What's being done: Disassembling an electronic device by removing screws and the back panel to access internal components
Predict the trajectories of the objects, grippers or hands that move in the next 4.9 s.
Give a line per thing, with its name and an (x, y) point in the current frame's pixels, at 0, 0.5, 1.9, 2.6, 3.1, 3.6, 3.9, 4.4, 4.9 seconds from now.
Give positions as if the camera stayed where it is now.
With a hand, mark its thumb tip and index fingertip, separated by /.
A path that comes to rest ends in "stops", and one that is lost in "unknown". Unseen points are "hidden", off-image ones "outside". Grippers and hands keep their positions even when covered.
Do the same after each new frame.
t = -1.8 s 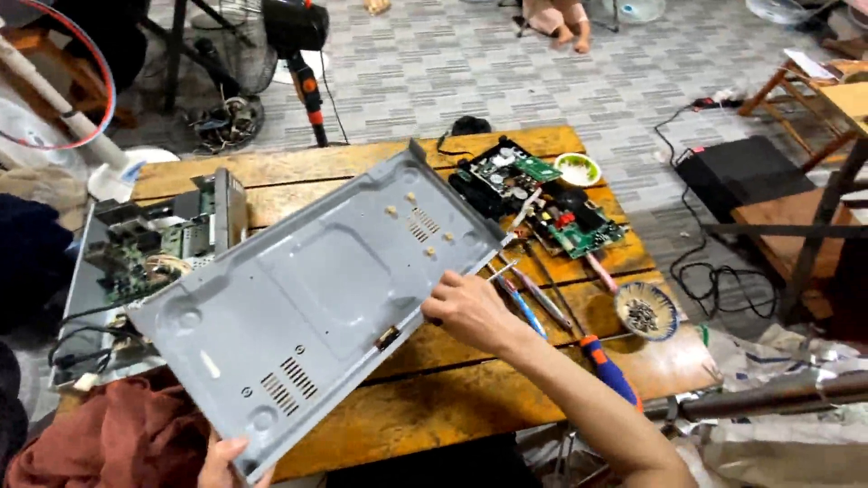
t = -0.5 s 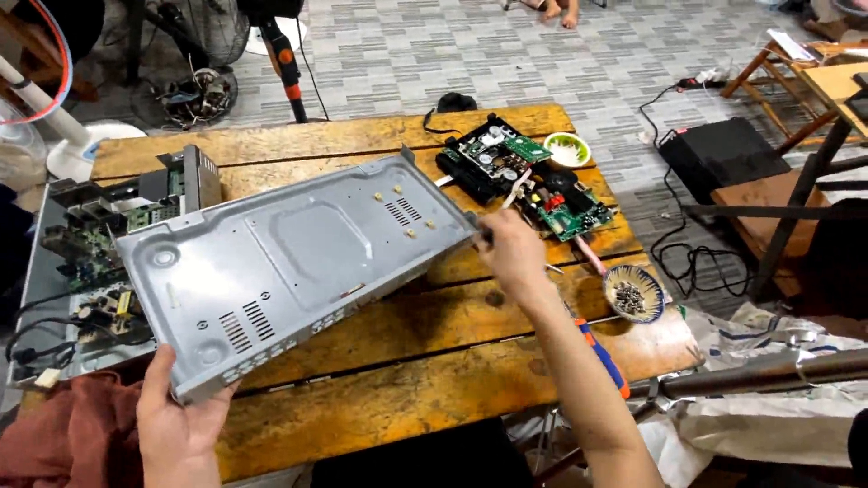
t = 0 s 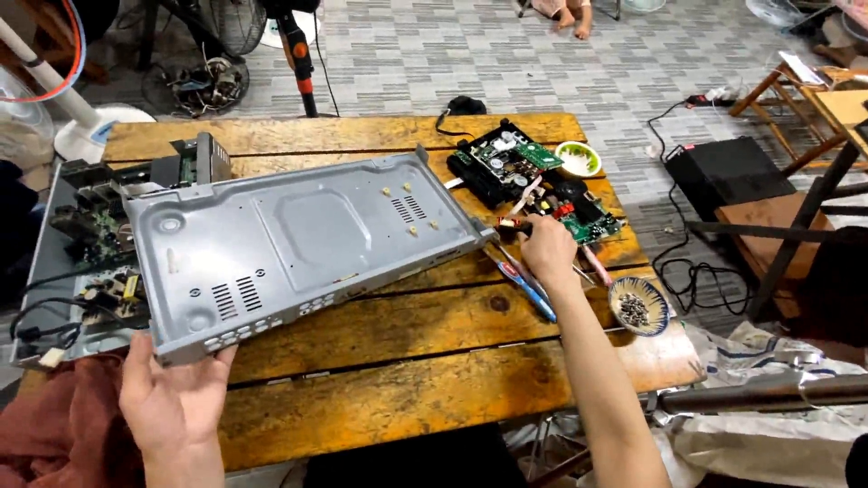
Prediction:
small circuit board with red jacks: (511, 226) (545, 206) (610, 188) (436, 274) (440, 283) (443, 286) (432, 288) stops
white ribbon cable: (526, 195) hidden (565, 212) (498, 237) (451, 254) (466, 208) (443, 246) (453, 232) (453, 234)
black-handled screwdriver: (567, 263) (582, 255) (605, 257) (477, 289) (503, 276) (492, 254) (482, 258) (477, 264) (467, 267)
left hand: (144, 332)/(160, 306) (151, 339)/(162, 316) (371, 350)/(380, 342) (436, 282)/(426, 250) (437, 290)/(440, 267) (442, 293)/(441, 270) (441, 293)/(436, 280) (440, 290)/(435, 264) (445, 296)/(430, 271)
right hand: (520, 234)/(524, 220) (556, 217)/(560, 217) (624, 211)/(629, 192) (454, 271)/(437, 262) (472, 254)/(468, 260) (449, 260)/(448, 243) (430, 269)/(437, 247) (449, 272)/(447, 267) (435, 273)/(432, 272)

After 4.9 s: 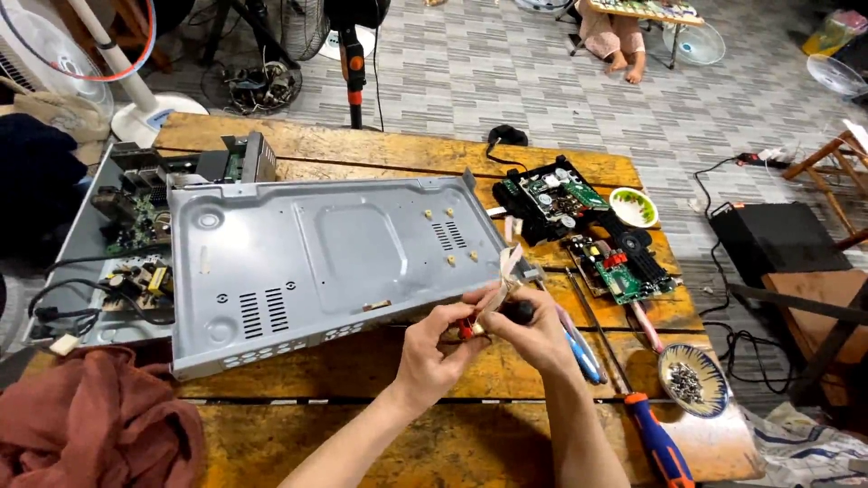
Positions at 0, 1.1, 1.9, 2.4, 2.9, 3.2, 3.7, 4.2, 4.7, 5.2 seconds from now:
small circuit board with red jacks: (469, 327) (447, 333) (464, 356) (450, 329) (458, 327) (461, 321) (464, 319) (460, 325) (471, 321) (473, 318)
white ribbon cable: (506, 274) (534, 269) (526, 285) (589, 242) (576, 217) (586, 237) stops
black-handled screwdriver: (517, 313) (352, 366) hidden (533, 292) (580, 282) (575, 281) (561, 280) (522, 356) (496, 340) (496, 340)
blue and pink toothbrush: (575, 343) (575, 343) (575, 343) (575, 343) (575, 343) (575, 343) (575, 343) (575, 343) (575, 343) (543, 310)
left hand: (487, 341)/(474, 312) (437, 295)/(464, 317) (456, 319)/(485, 317) (433, 301)/(466, 305) (448, 311)/(468, 307) (445, 301)/(472, 300) (446, 305)/(480, 293) (439, 311)/(474, 303) (454, 308)/(483, 303) (454, 304)/(481, 298)
right hand: (480, 314)/(476, 312) (446, 335)/(445, 331) (475, 322)/(467, 315) (520, 281)/(528, 293) (566, 271)/(562, 272) (566, 281)/(575, 265) (553, 275)/(553, 271) (448, 360)/(451, 350) (523, 324)/(544, 311) (538, 328)/(555, 326)

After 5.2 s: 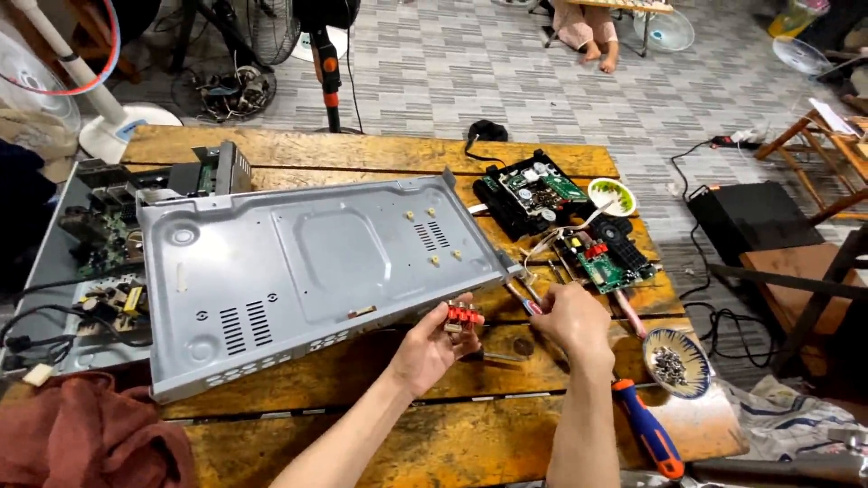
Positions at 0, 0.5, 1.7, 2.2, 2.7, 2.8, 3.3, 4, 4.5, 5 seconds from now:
blue and pink toothbrush: (530, 306) (530, 308) (498, 304) (526, 296) (522, 299) (511, 307) (496, 312) (512, 298) (516, 298) (523, 296)
right hand: (528, 322)/(544, 319) (529, 323)/(540, 317) (514, 280)/(515, 296) (540, 278)/(540, 290) (529, 282)/(533, 291) (515, 286)/(521, 296) (505, 284)/(510, 295) (524, 276)/(528, 289) stops

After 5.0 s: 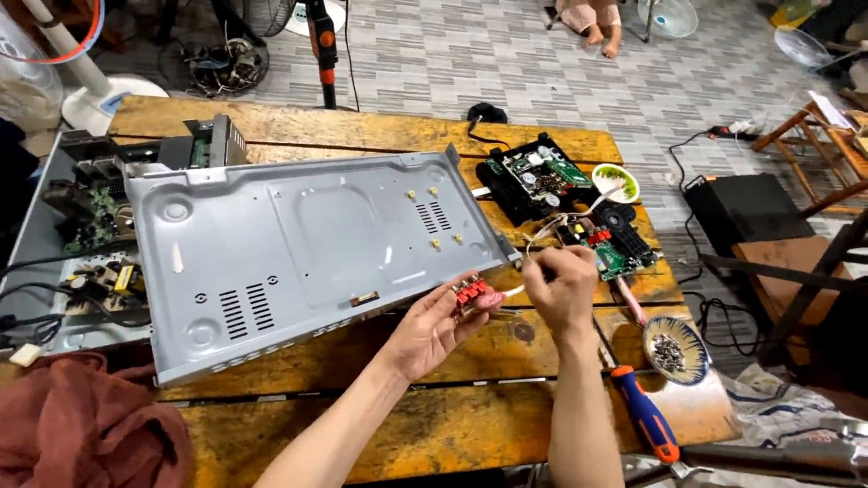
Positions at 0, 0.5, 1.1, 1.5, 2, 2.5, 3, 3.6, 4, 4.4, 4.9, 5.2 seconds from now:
blue and pink toothbrush: (532, 285) (528, 277) (527, 287) (535, 281) (559, 263) (563, 267) (554, 297) (543, 261) stops
right hand: (527, 261)/(532, 271) (531, 255)/(533, 266) (522, 260)/(530, 275) (535, 261)/(539, 271) (578, 240)/(563, 272) (557, 273)/(563, 278) (550, 276)/(563, 275) (509, 274)/(499, 269) (496, 293)/(483, 282) (494, 301)/(483, 287) stops

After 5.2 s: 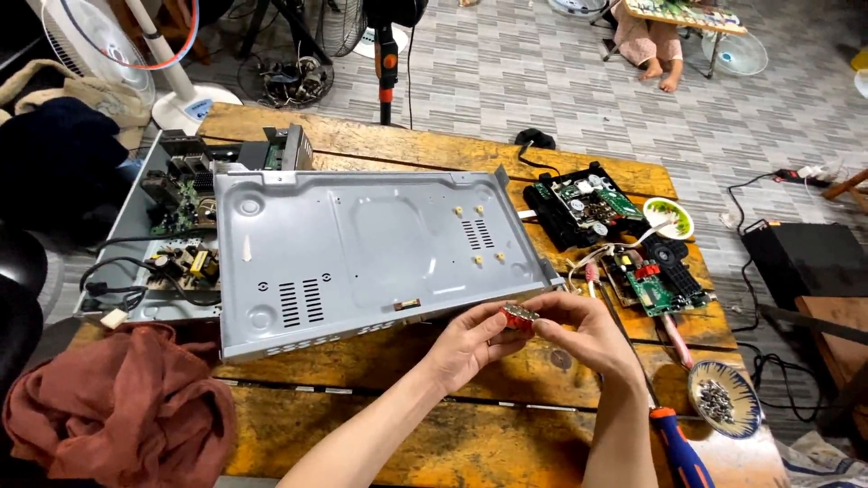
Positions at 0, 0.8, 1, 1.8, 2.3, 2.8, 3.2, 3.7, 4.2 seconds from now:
small circuit board with red jacks: (518, 317) (517, 317) (518, 315) (533, 295) (528, 294) (524, 296) (518, 305) (521, 319) (531, 329)
left hand: (505, 316)/(514, 303) (510, 322)/(515, 304) (508, 318)/(514, 307) (512, 321)/(522, 318) (518, 331)/(525, 328) (518, 333)/(525, 329) (506, 312)/(522, 311) (515, 329)/(526, 304) (519, 337)/(514, 324)
right hand: (532, 324)/(525, 303) (531, 326)/(525, 308) (532, 324)/(527, 304) (554, 298)/(545, 288) (552, 296)/(542, 288) (547, 299)/(537, 290) (528, 321)/(530, 292) (539, 316)/(524, 293) (540, 332)/(526, 321)

